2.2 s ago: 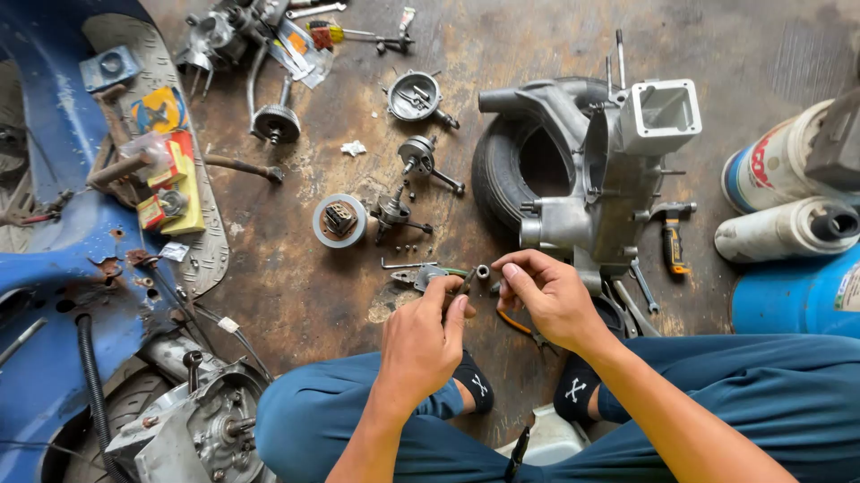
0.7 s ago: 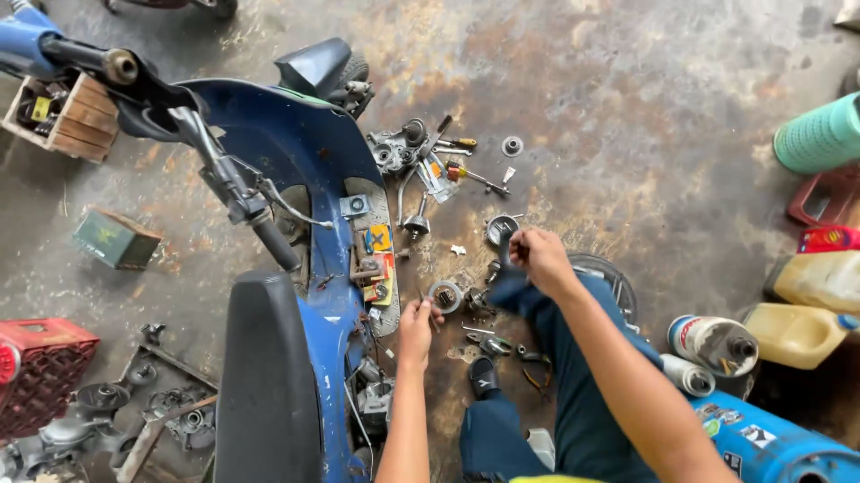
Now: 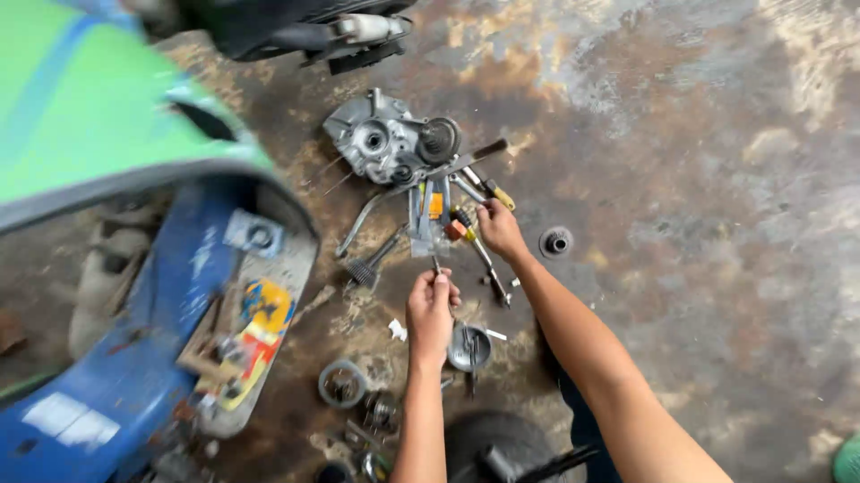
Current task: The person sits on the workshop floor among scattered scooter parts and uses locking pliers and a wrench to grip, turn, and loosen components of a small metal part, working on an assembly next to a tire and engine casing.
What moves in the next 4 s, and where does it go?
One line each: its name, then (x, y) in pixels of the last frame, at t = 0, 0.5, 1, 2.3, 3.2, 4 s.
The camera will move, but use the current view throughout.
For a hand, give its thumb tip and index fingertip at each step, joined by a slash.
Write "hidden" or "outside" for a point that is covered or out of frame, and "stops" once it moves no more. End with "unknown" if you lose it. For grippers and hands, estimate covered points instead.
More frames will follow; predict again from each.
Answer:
small threaded metal stud: (437, 266) (457, 258) (424, 318) hidden hidden hidden
flat metal file: (473, 157) (492, 158) (483, 320) hidden outside (304, 465)
left hand: (442, 278)/(449, 275) (460, 276)/(469, 269) (425, 333)/(436, 326) (346, 373)/(353, 364) (399, 336)/(404, 334) (333, 330)/(335, 317)
right hand: (477, 208)/(480, 206) (472, 174)/(464, 156) (494, 263)/(501, 249) (480, 308)/(488, 269) (437, 300)/(431, 293) (358, 304)/(387, 291)

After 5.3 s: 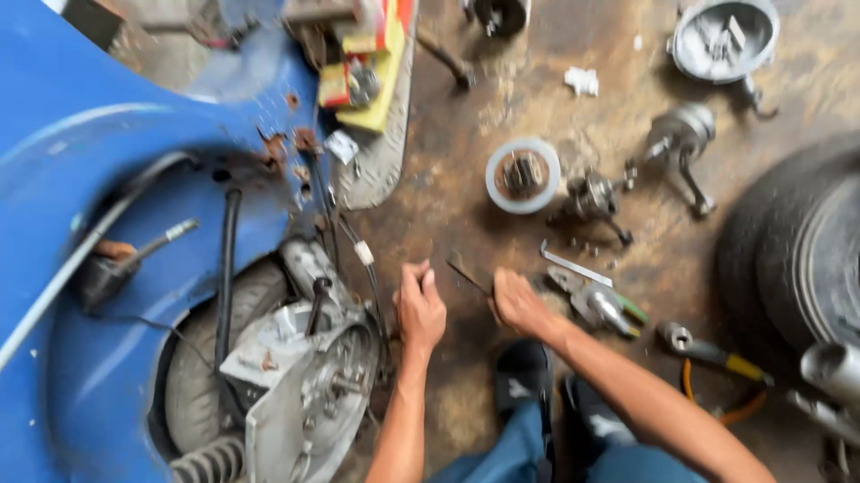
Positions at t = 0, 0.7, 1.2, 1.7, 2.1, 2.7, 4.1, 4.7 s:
small threaded metal stud: hidden (447, 262) (465, 259) (489, 256) (703, 324) (765, 442) (760, 456) (755, 455)
flat metal file: (476, 282) (478, 258) (489, 250) (499, 282) (623, 394) hidden hidden hidden
small dark nut: hidden hidden hidden hidden hidden (770, 441) (780, 462) (775, 459)
left hand: (427, 274)/(429, 270) (440, 280)/(445, 274) (429, 275)/(437, 268) (477, 267)/(483, 260) (664, 331)/(666, 311) (748, 466)/(753, 442) (730, 463)/(727, 446) (725, 462)/(721, 448)
right hand: (489, 300)/(495, 270) (478, 278)/(488, 249) (508, 272)/(515, 262) (524, 289)/(528, 271) outside (780, 466)/(797, 432) (776, 482)/(791, 460) (775, 479)/(778, 457)

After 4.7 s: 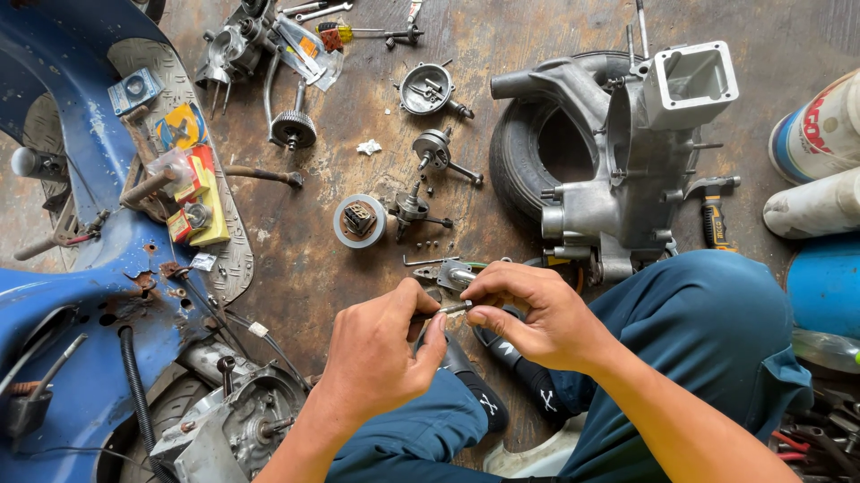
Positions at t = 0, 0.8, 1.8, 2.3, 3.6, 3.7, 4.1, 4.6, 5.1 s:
left hand: (438, 323)/(426, 316) (443, 325)/(433, 316) (440, 323)/(436, 313) (450, 314)/(456, 298) (436, 310)/(443, 298) (437, 312)/(445, 300) stops
right hand: (477, 316)/(468, 302) (474, 300)/(483, 318) (480, 290)/(489, 318) (480, 289)/(496, 321) (489, 305)/(477, 289) (485, 306)/(483, 286) (477, 310)/(475, 294) (480, 312)/(468, 298) (480, 323)/(485, 303)

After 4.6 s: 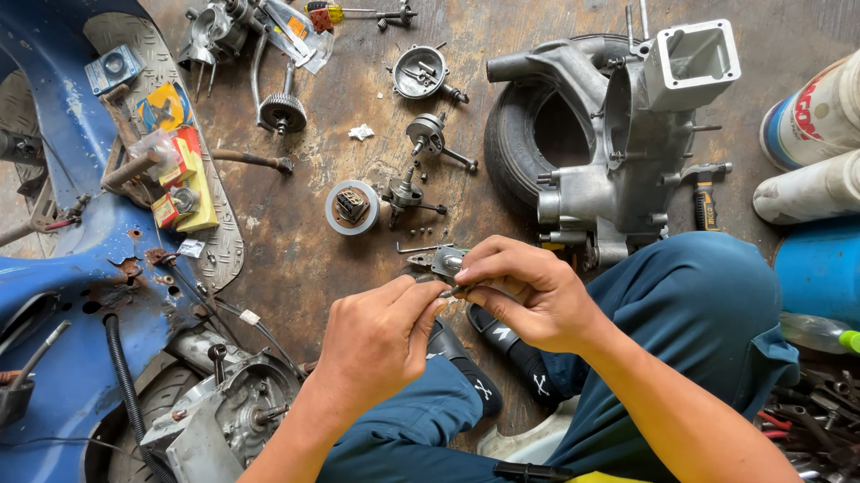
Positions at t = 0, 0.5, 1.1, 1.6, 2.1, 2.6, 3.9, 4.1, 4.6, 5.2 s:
small threaded metal stud: (450, 293) (453, 294) (449, 295) (449, 296) (450, 298) (456, 297) (459, 300) (469, 303) outside (789, 247)
small dark nut: (461, 290) (468, 290) (461, 294) (461, 293) (462, 292) (469, 295) (470, 299) (479, 303) hidden hidden
left hand: (435, 302)/(441, 285) (436, 305)/(440, 291) (434, 307)/(438, 292) (433, 307)/(437, 292) (436, 306)/(439, 292) (440, 308)/(444, 296) (440, 302)/(462, 313) (452, 306)/(472, 314) (808, 354)/(839, 336) (717, 277)/(753, 261)
right hand: (476, 299)/(463, 283) (476, 309)/(481, 289) (473, 306)/(464, 289) (471, 306)/(465, 287) (468, 299)/(466, 292) (482, 314)/(471, 291) (476, 321)/(472, 303) (477, 330)/(479, 305) outside (847, 252)/outside

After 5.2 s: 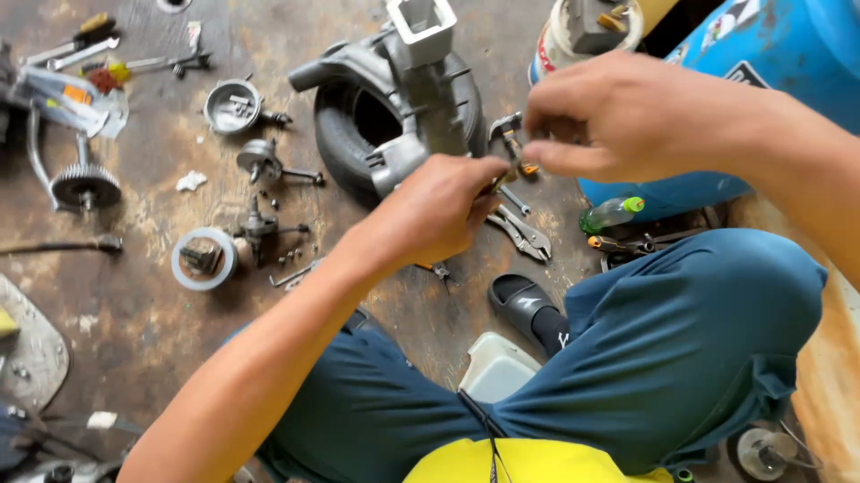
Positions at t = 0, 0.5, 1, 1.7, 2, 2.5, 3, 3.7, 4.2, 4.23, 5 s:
small threaded metal stud: (512, 166) (593, 179) (627, 170) (589, 39) (498, 63) (395, 117) (387, 128) (392, 129) (395, 130) (395, 130) (386, 124)
silver locking pliers: (520, 232) (520, 232) (494, 226) (521, 135) (439, 148) (383, 183) (380, 189) (393, 190) (394, 190) stops
left hand: (486, 209)/(500, 186) (522, 208)/(530, 198) (494, 214)/(493, 212) (518, 170)/(504, 167) (457, 201)/(445, 168) (415, 220)/(390, 181) (414, 223)/(375, 176) (420, 226)/(382, 179) stops
right hand: (540, 154)/(553, 139) (617, 182)/(622, 175) (655, 171)/(660, 171) (640, 53)/(614, 42) (546, 88)/(524, 74) (439, 124)/(428, 122) (429, 133)/(419, 129) (430, 134)/(418, 126) (429, 133)/(419, 128) (429, 132)/(418, 128) (422, 134)/(413, 125)

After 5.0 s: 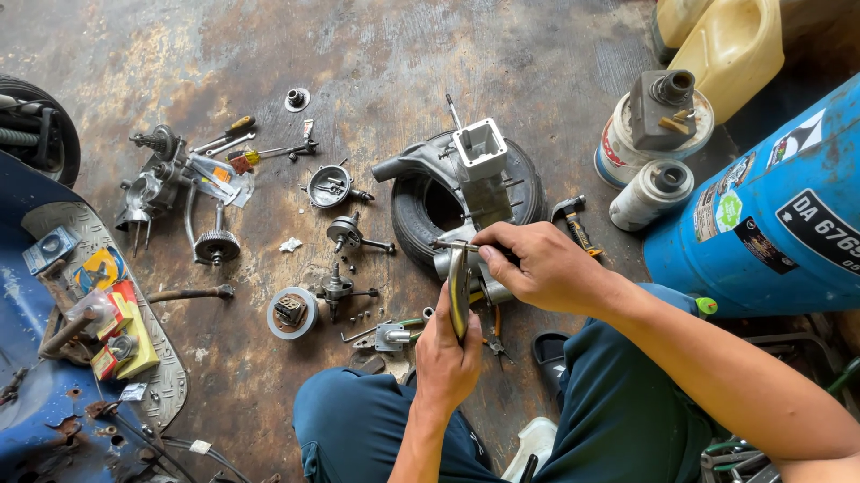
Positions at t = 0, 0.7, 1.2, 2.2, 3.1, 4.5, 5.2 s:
small threaded metal stud: (457, 244) (458, 236) hidden hidden (463, 206) (456, 219) hidden
silver locking pliers: (460, 294) (459, 288) (462, 288) (359, 255) (451, 263) (470, 269) (387, 268)
left hand: (470, 319)/(446, 279) (471, 320)/(446, 279) (477, 326)/(462, 286) (375, 258)/(330, 239) (472, 288)/(459, 264) (501, 299)/(468, 254) (399, 258)/(411, 247)
right hand: (487, 256)/(479, 247) (480, 246)/(483, 235) (496, 202)/(498, 191) (461, 277)/(457, 310) (496, 216)/(495, 206) (492, 233)/(487, 216) (446, 346)/(454, 278)

